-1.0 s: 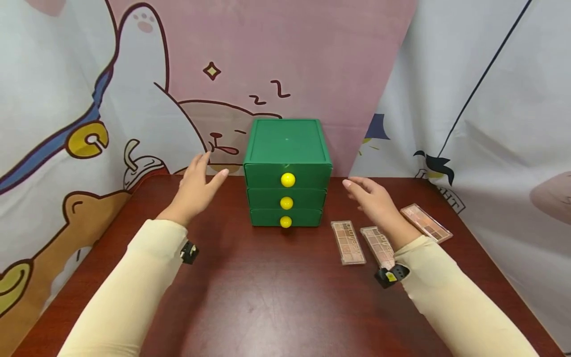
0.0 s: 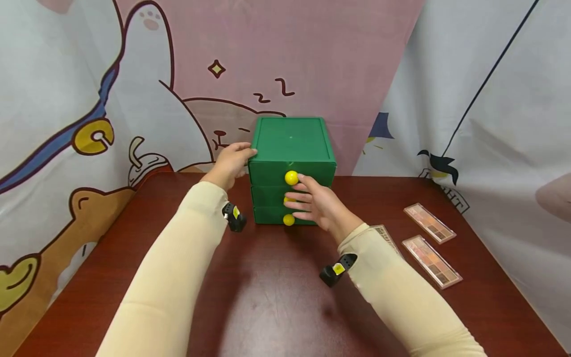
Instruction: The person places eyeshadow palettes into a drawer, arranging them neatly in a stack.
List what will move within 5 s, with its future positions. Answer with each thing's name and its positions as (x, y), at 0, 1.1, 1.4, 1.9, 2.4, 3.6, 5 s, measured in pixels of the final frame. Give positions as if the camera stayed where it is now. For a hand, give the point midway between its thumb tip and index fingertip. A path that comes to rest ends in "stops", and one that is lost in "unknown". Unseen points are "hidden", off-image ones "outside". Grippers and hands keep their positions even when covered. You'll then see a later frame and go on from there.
green drawer with yellow knob: (292, 175) (292, 176) (293, 182) (295, 192) (296, 197) (295, 205) (295, 205)
right hand: (301, 180) (296, 176) (298, 186) (300, 207) (302, 217) (329, 252) (444, 259)

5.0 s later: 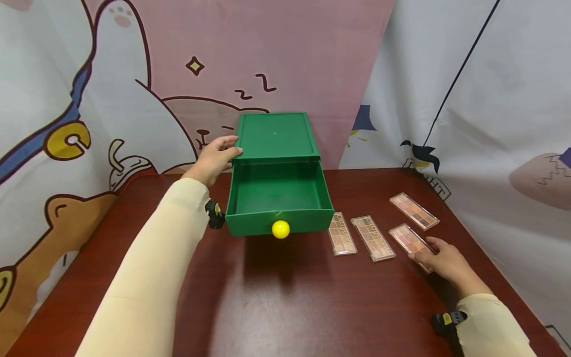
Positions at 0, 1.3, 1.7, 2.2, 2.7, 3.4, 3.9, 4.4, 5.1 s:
pink eyeshadow palette: (415, 247) (410, 216) (383, 174) (322, 152) (284, 154) (264, 176) (258, 188) (265, 203) (266, 203)
right hand: (427, 246) (425, 226) (396, 181) (340, 157) (301, 153) (277, 171) (267, 182) (266, 182) (347, 122)

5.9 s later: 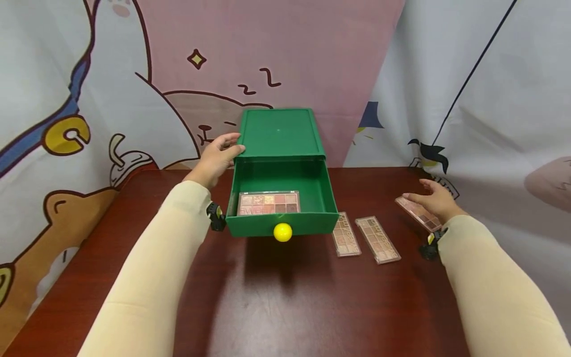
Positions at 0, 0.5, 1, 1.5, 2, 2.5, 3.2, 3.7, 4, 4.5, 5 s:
pink eyeshadow palette: (418, 213) (419, 210) (418, 210) (418, 210) (417, 194) (407, 157) (357, 125) (306, 132) (280, 150) (268, 172) (261, 186)
right hand: (422, 187) (435, 209) (433, 216) (433, 217) (431, 198) (420, 162) (370, 129) (322, 135) (296, 147) (280, 166) (271, 179)

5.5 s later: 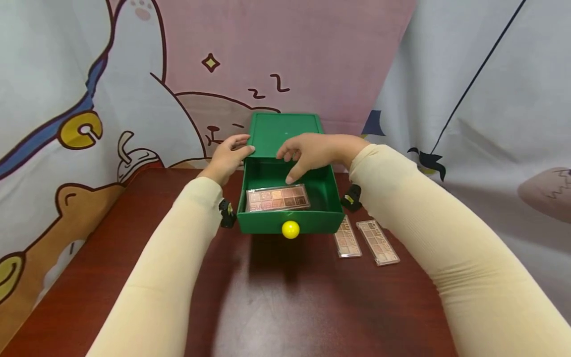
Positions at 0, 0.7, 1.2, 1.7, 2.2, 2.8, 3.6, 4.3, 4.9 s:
beige eyeshadow palette: (377, 242) (377, 242) (377, 242) (378, 241) (376, 238) (376, 227) (359, 155) (297, 161) (277, 184)
right hand: (288, 169) (369, 173) (382, 212) (389, 241) (390, 250) (391, 237) (376, 164) (317, 163) (292, 179)

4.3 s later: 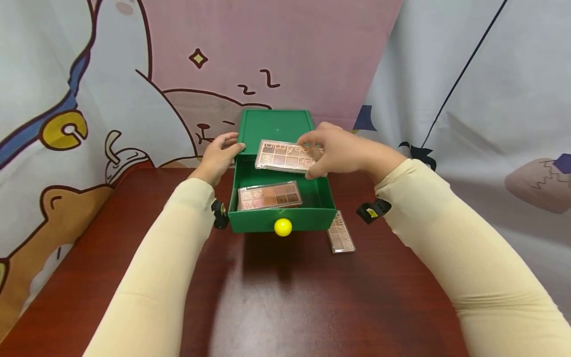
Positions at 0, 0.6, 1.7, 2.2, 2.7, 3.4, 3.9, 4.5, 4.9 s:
beige eyeshadow palette: (287, 158) (268, 182) (269, 193) stops
beige eyeshadow palette: (340, 233) (340, 233) (340, 233) (340, 233) (340, 233) (339, 231) (339, 229) (344, 227) (352, 198)
right hand: (308, 160) (282, 177) (313, 114) (361, 158) (354, 205) (346, 234) (346, 238) (355, 234) (366, 206)

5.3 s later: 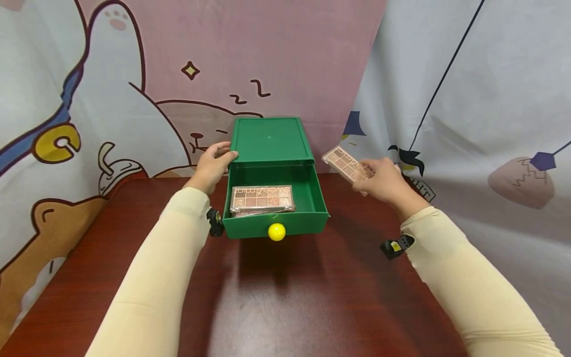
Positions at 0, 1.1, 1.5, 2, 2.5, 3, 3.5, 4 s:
beige eyeshadow palette: (348, 168) (274, 163) (265, 178) (258, 188) (261, 194) stops
right hand: (362, 175) (294, 162) (280, 172) (270, 182) (282, 155) (341, 161) (329, 221) (290, 245)

